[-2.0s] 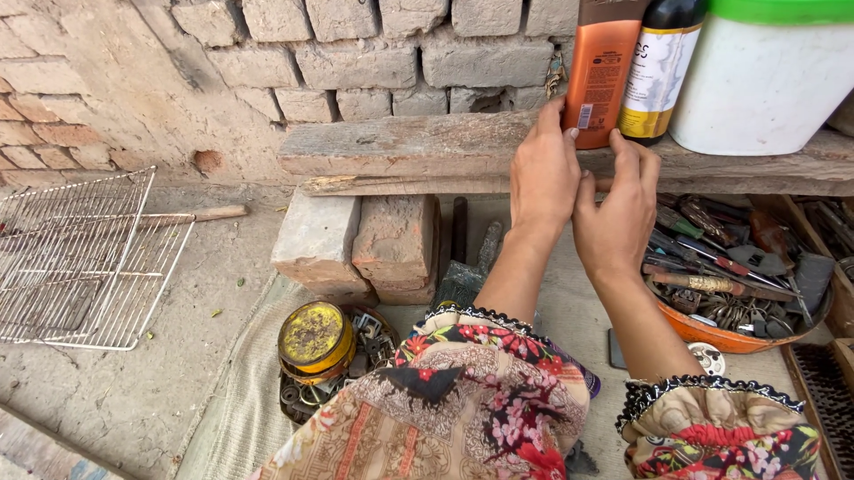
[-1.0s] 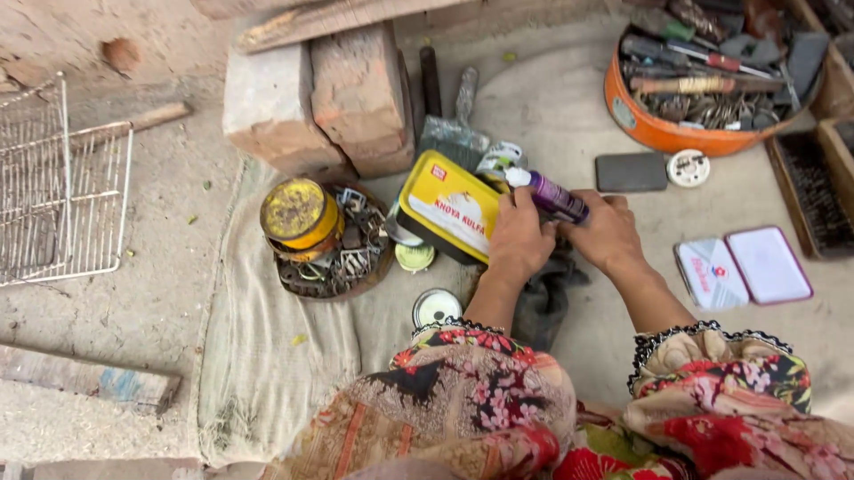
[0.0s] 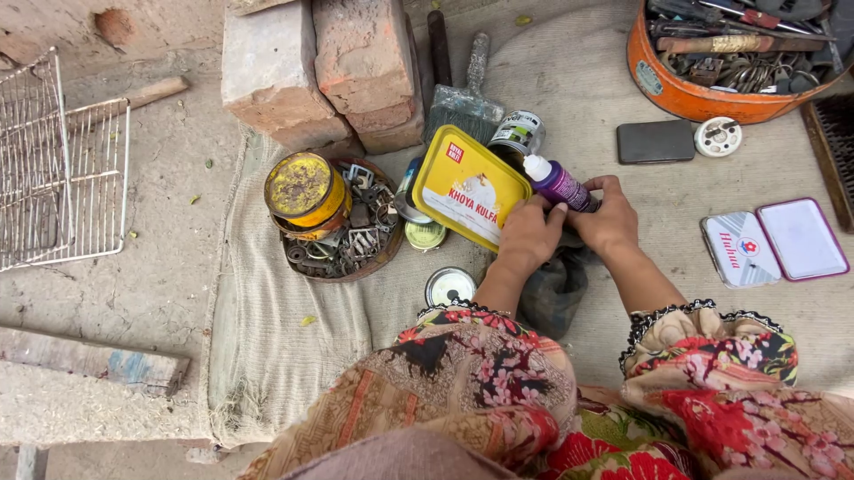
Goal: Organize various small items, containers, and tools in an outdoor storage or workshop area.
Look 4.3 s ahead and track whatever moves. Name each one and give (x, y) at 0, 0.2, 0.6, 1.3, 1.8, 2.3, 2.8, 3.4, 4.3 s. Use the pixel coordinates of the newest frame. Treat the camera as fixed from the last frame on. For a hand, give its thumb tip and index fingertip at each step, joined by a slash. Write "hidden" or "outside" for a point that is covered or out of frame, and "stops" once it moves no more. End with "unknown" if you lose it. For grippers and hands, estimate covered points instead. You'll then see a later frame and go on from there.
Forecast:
purple bottle with white cap: (560, 185) (555, 169) outside outside outside outside outside outside outside
left hand: (564, 206)/(548, 205) (558, 197)/(539, 189) outside outside outside outside outside outside outside
right hand: (561, 211)/(589, 188) (557, 198)/(586, 175) (505, 34)/outside outside outside outside outside outside (558, 12)/(563, 5)

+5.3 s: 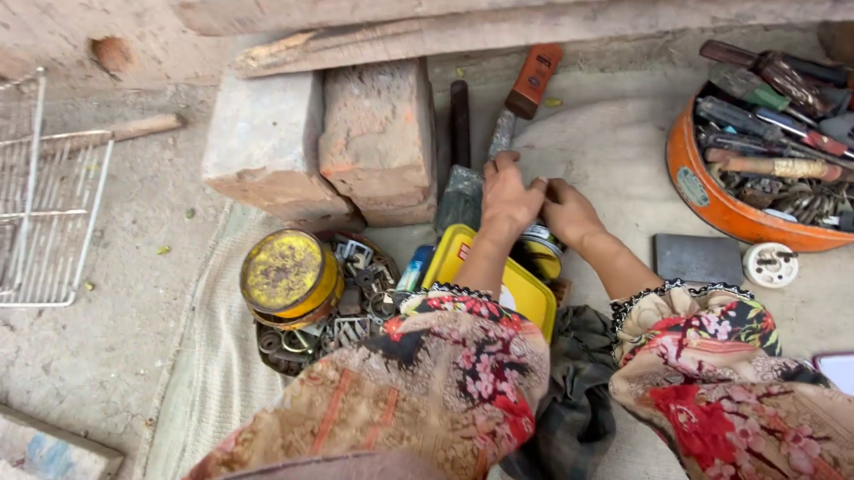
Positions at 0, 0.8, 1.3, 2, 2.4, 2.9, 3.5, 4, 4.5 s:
orange lotion bottle: (534, 80) (534, 80) (534, 80) (550, 81) (530, 89) (584, 171) (559, 259) (541, 262) outside
left hand: (542, 179)/(511, 153) (525, 137)/(498, 103) (530, 128)/(516, 80) (530, 129)/(521, 87) (539, 112)/(527, 110) (562, 133)/(549, 138) (548, 202)/(516, 197) (542, 215)/(525, 196) (583, 291)/(572, 231)
right hand: (538, 196)/(544, 186) (530, 158)/(539, 110) (519, 164)/(537, 90) (521, 169)/(544, 89) (519, 171)/(543, 100) (548, 180)/(559, 157) (546, 207)/(539, 196) (555, 200)/(549, 200) (640, 246)/(646, 254)

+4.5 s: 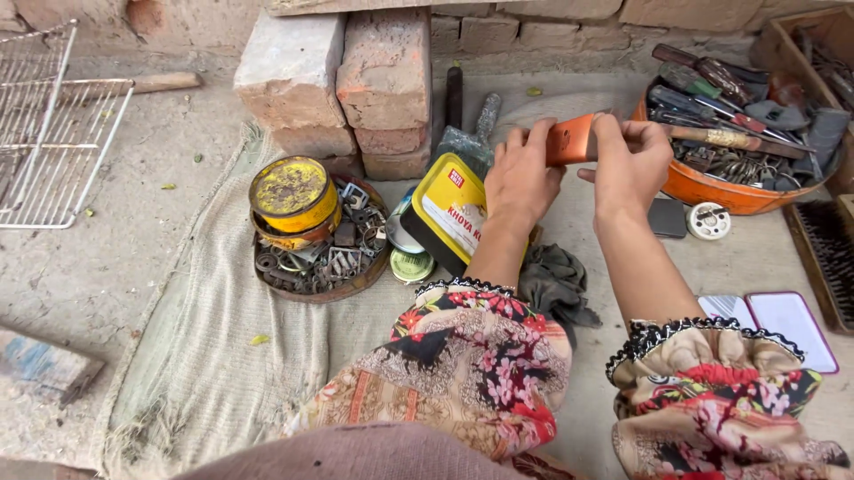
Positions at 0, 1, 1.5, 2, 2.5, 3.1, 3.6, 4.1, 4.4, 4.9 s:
orange lotion bottle: (574, 139) (643, 31) outside outside outside outside outside outside outside outside
left hand: (557, 177)/(551, 121) (649, 92)/(597, 83) outside outside outside outside outside stops
right hand: (605, 115)/(610, 129) (604, 154)/(641, 116) outside outside outside outside outside outside outside outside

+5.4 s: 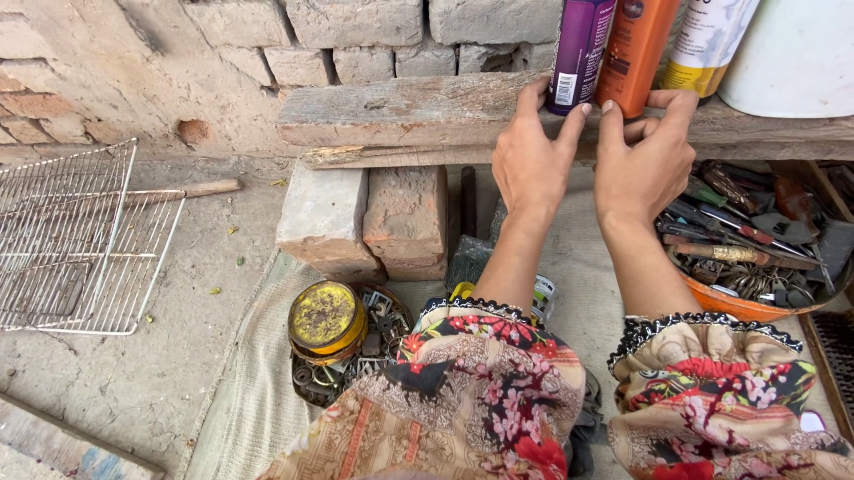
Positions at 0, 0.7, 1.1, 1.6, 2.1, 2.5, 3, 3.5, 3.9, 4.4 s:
purple bottle with white cap: (580, 44) (600, 42) (600, 45) (599, 47) (587, 51) (579, 51) stops
left hand: (586, 106)/(546, 81) (603, 105)/(562, 80) (602, 110)/(563, 83) (605, 109)/(560, 78) (593, 109)/(550, 80) (584, 109)/(539, 69) (580, 113)/(543, 75) (577, 148)/(533, 98) (584, 129)/(530, 81) (561, 212)/(525, 178)
right hand: (611, 103)/(651, 103) (617, 105)/(658, 110) (616, 107)/(654, 113) (626, 103)/(657, 110) (637, 104)/(656, 105) (640, 106)/(653, 103) (645, 111)/(658, 106) (641, 132)/(662, 115) (643, 139)/(663, 129) (624, 214)/(629, 210)

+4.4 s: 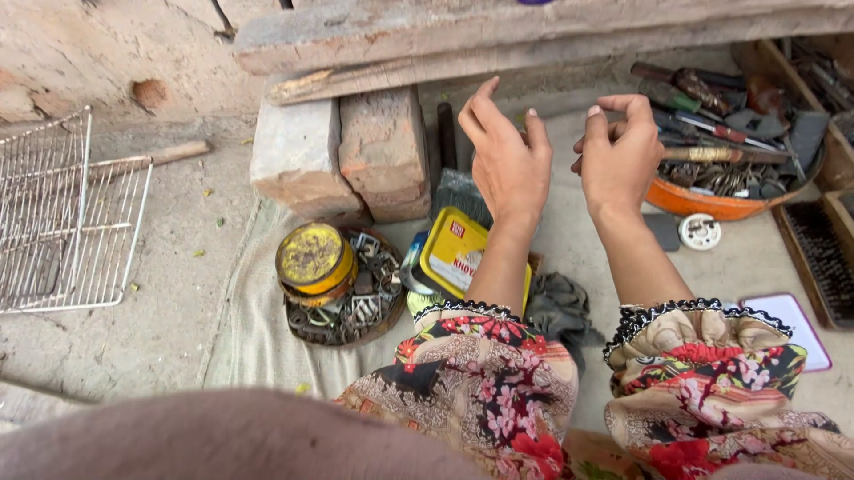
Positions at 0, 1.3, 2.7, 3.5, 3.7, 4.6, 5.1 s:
black tub with yellow Khoya Kulfa lid: (470, 259) (481, 272) (342, 65) outside outside outside outside
left hand: (533, 111)/(494, 82) (455, 265)/(440, 228) (289, 108)/(293, 103) (303, 6)/(316, 11) (341, 8)/(317, 8) (359, 38)/outside (352, 39)/(292, 7)
right hand: (595, 110)/(600, 107) (521, 271)/(532, 276) (465, 48)/(459, 77) (438, 20)/outside (442, 14)/outside (455, 19)/outside (465, 24)/(478, 2)

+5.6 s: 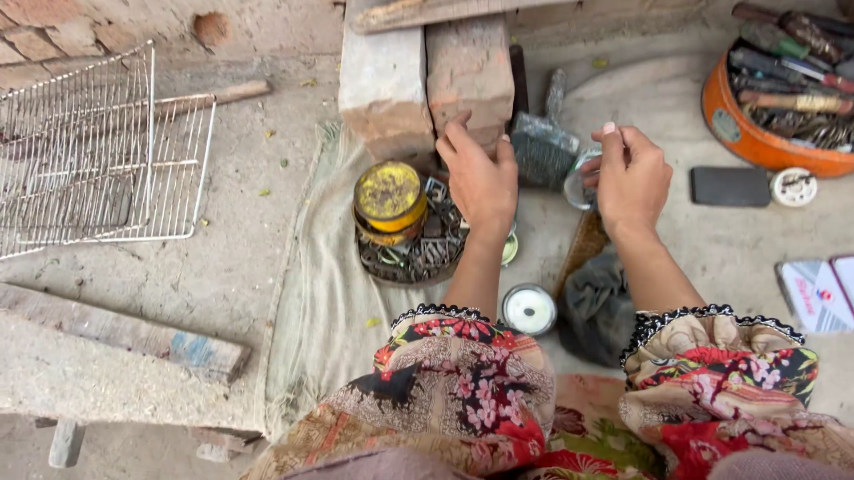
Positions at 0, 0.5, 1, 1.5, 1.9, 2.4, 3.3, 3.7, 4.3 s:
dark grey rag: (596, 304) (596, 304) (644, 262) (707, 237) (718, 246) (704, 258) stops
small round silver tin: (528, 311) (528, 311) (550, 301) (534, 269) (521, 258) stops
left hand: (502, 138)/(463, 114) (523, 239)/(498, 208) (592, 295)/(545, 254) (546, 284)/(512, 238) (544, 277)/(530, 236) (531, 295)/(539, 243) (539, 306)/(541, 238) (537, 302)/(542, 235) (533, 297)/(540, 234)
right hand: (610, 126)/(595, 138) (606, 224)/(615, 221) (629, 273)/(656, 242) (712, 248)/(767, 226) (650, 261)/(653, 247) (574, 326)/(601, 254) (568, 325)/(594, 264) stops

